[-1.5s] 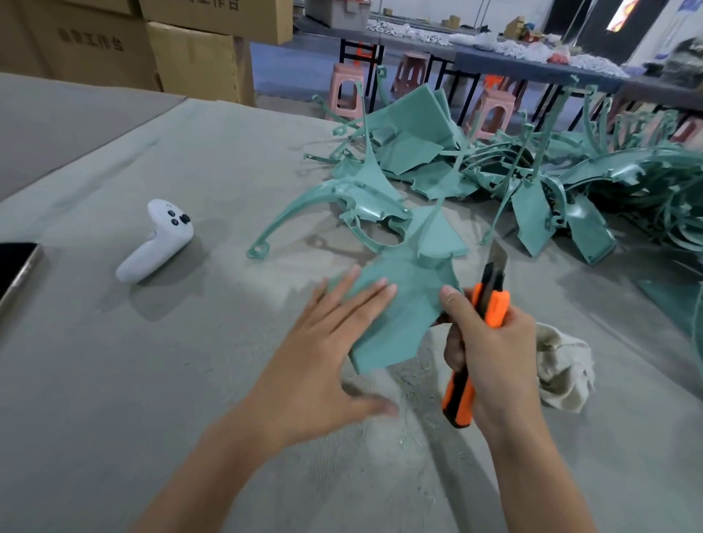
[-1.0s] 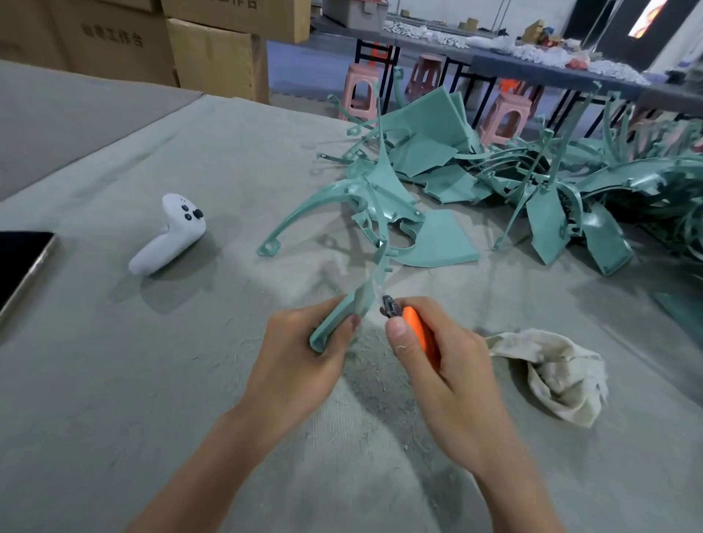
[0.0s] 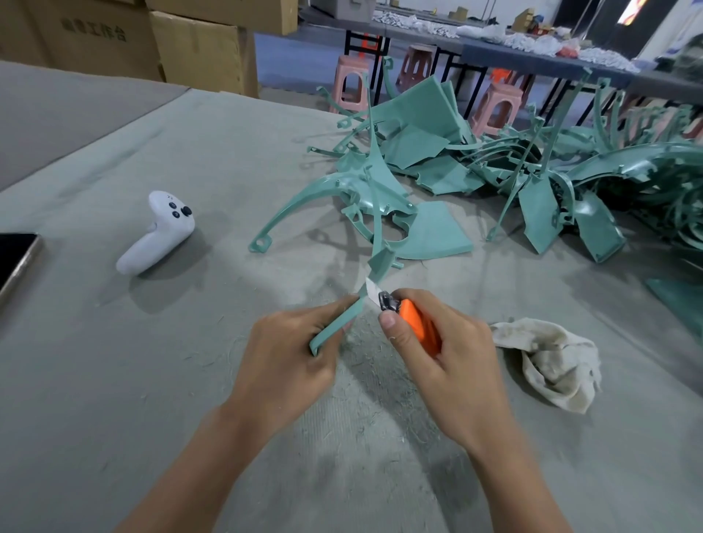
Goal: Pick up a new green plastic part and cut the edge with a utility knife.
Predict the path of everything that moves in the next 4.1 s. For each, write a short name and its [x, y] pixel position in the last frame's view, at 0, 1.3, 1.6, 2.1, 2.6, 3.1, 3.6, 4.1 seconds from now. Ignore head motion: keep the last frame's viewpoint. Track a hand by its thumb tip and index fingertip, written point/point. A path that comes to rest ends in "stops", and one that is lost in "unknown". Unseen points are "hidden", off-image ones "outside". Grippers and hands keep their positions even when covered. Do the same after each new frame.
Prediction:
green plastic panel with long curved arm: [358, 299] [366, 303] [363, 298] [380, 310] [375, 302] [378, 301] [376, 267] [360, 258]
orange utility knife: [414, 321] [442, 320] [483, 306] [469, 332] [484, 336] [435, 351] [498, 342] [424, 344]
left hand: [342, 318]/[358, 289] [344, 330]/[364, 304] [341, 319]/[356, 296] [319, 354]/[366, 309] [314, 348]/[359, 306] [331, 339]/[365, 298] [307, 304]/[343, 274] [296, 301]/[327, 264]
right hand: [384, 307]/[383, 315] [412, 301]/[416, 311] [458, 283]/[457, 296] [416, 296]/[430, 310] [431, 304]/[435, 306] [391, 313]/[393, 349] [461, 304]/[455, 302] [392, 328]/[385, 337]

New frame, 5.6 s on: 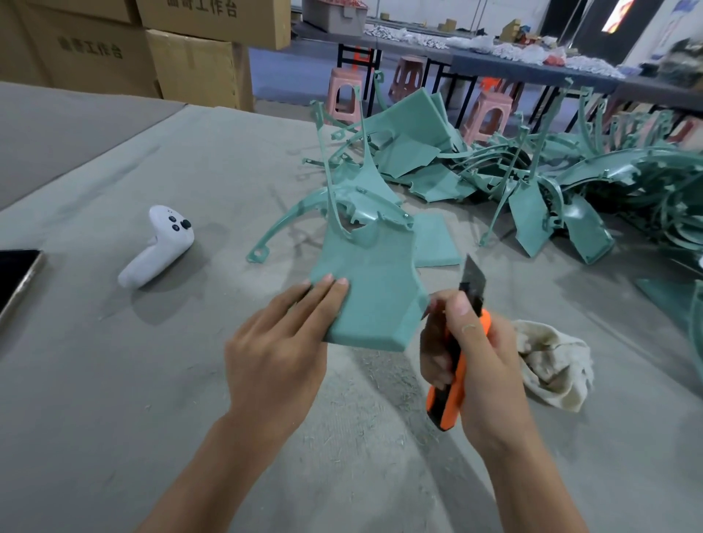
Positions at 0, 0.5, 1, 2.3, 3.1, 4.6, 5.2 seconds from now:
green plastic panel with long curved arm: [370, 280] [371, 285] [366, 281] [345, 303] [345, 304] [353, 308] [353, 309]
orange utility knife: [461, 346] [488, 344] [460, 357] [402, 326] [392, 334] [404, 314] [401, 321]
left hand: [300, 312]/[341, 279] [292, 303]/[338, 278] [295, 294]/[313, 253] [344, 309]/[343, 290] [338, 306]/[341, 293] [344, 317]/[345, 309] [348, 314]/[350, 306]
right hand: [441, 298]/[415, 335] [454, 301]/[447, 299] [416, 331]/[433, 353] [388, 314]/[377, 339] [371, 321]/[359, 344] [389, 301]/[383, 333] [384, 309]/[382, 341]

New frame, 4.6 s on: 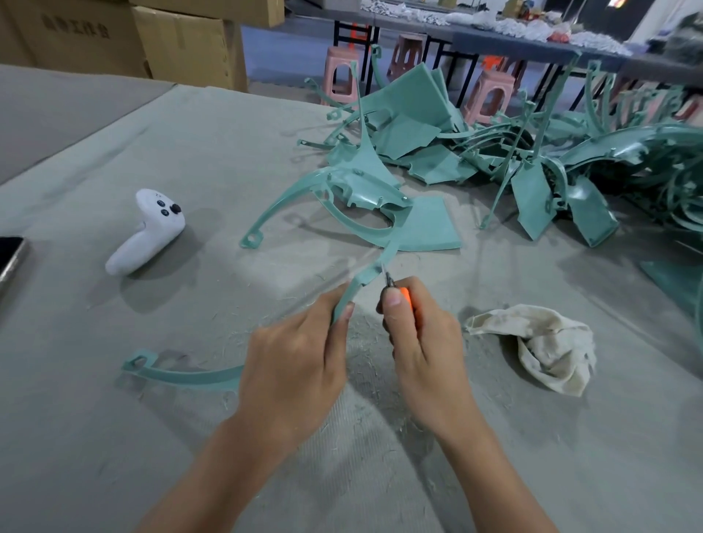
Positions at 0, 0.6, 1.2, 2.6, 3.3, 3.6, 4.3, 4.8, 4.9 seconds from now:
green plastic panel with long curved arm: [349, 295] [350, 295] [359, 304] [358, 294] [369, 296] [369, 294] [372, 295] [376, 292] [378, 294]
orange utility knife: [403, 300] [400, 307] [446, 325] [450, 307] [456, 302] [437, 302] [446, 293] [489, 281] [492, 283]
left hand: [341, 304]/[342, 296] [344, 301]/[347, 293] [352, 310]/[356, 293] [346, 294]/[345, 284] [350, 295]/[351, 299] [348, 294]/[350, 298] [354, 301]/[353, 302] [346, 300]/[344, 308] [351, 301]/[353, 304]
right hand: [387, 286]/[382, 320] [382, 295]/[381, 328] [390, 294]/[400, 255] [426, 280]/[419, 318] [435, 267]/[425, 311] [423, 276]/[412, 316] [434, 267]/[419, 309] [481, 248]/[460, 297] [483, 251]/[467, 300]

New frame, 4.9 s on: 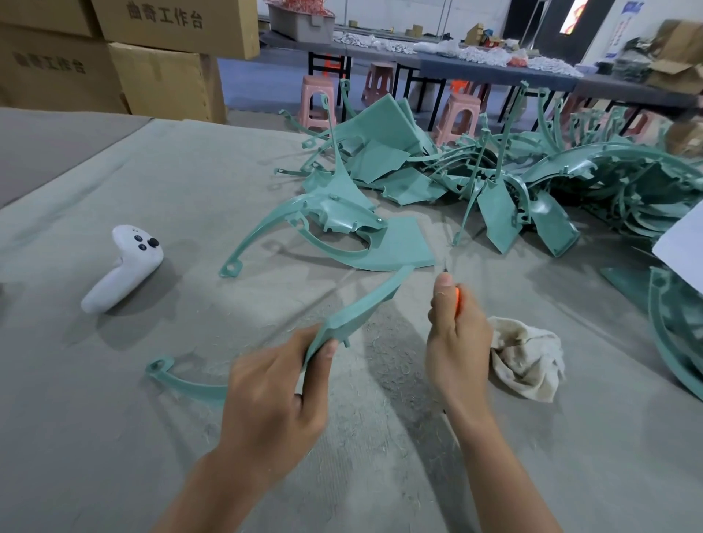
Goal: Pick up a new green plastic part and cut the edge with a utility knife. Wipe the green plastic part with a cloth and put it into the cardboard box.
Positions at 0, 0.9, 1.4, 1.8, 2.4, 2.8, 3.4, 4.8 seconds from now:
green plastic panel with long curved arm: [348, 319] [370, 323] [345, 315] [335, 303] [345, 297] [336, 300] [318, 305] [344, 337]
orange utility knife: [457, 300] [472, 338] [441, 339] [464, 339] [446, 347] [439, 344] [419, 351] [439, 399]
off-white cloth: [528, 357] [528, 357] [528, 357] [528, 357] [528, 357] [528, 357] [528, 357] [428, 305]
left hand: [321, 327]/[326, 329] [329, 344]/[360, 317] [324, 339]/[331, 300] [318, 330]/[334, 305] [285, 319]/[293, 306] [252, 307]/[217, 295] [289, 305]/[308, 307] [302, 317]/[318, 316]
right hand: [446, 271]/[437, 317] [442, 285]/[426, 279] [417, 312]/[403, 261] [440, 295]/[416, 273] [410, 307]/[414, 284] [408, 313]/[409, 282] [385, 317]/[388, 277] [449, 280]/[447, 261]

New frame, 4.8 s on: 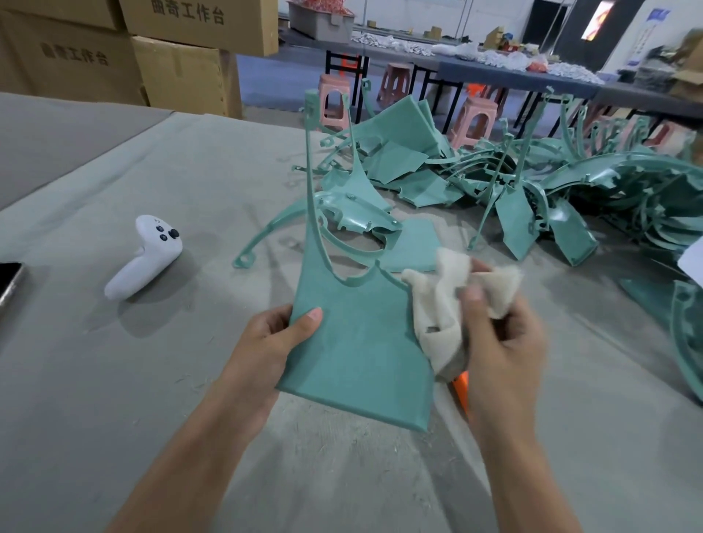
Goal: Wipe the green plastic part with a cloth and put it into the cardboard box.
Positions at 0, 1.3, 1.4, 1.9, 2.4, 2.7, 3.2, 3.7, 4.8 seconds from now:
green plastic panel with long curved arm: [360, 335] [369, 354] [366, 348] [334, 321] [303, 295] [345, 334] [297, 287] [349, 300] [317, 338]
off-white cloth: [448, 308] [446, 338] [444, 333] [432, 365] [449, 340] [413, 321] [448, 320] [443, 300] [347, 327]
left hand: [320, 313]/[335, 313] [335, 325]/[353, 328] [332, 323]/[353, 325] [299, 299]/[313, 300] [265, 285]/[277, 280] [309, 306]/[320, 305] [257, 286]/[264, 278] [365, 332]/[352, 296] [364, 388]/[379, 355]
right hand: [469, 284]/[467, 264] [429, 304]/[409, 312] [435, 303]/[410, 307] [411, 310]/[396, 332] [454, 298]/[437, 309] [392, 310]/[380, 318] [452, 291]/[432, 325] [427, 305]/[430, 280] [367, 369]/[331, 331]

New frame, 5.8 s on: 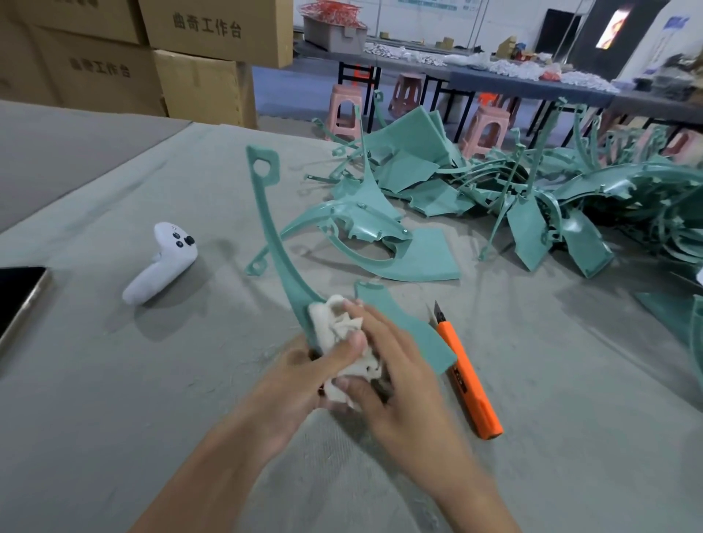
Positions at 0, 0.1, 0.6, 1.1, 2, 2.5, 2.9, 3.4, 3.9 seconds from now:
green plastic panel with long curved arm: [384, 313] [357, 394] [367, 413] [332, 373] [295, 345] [300, 354] [316, 367] [281, 306] [324, 340]
off-white cloth: [344, 343] [368, 331] [363, 311] [468, 256] [323, 223] [401, 225] [385, 302] [379, 281] [403, 278]
left hand: [370, 333]/[378, 329] [391, 373]/[396, 354] [379, 375]/[392, 358] [327, 359]/[320, 377] [305, 353]/[312, 348] [273, 341]/[281, 324] [292, 357]/[303, 344] [265, 331]/[270, 337] [291, 322]/[228, 247]
right hand: [337, 379]/[340, 307] [357, 357]/[363, 314] [385, 350]/[348, 316] [490, 240]/[440, 234] [317, 240]/[320, 233] [421, 248]/[398, 230] [404, 333]/[403, 327] [365, 294]/[368, 291] [367, 278]/[379, 297]

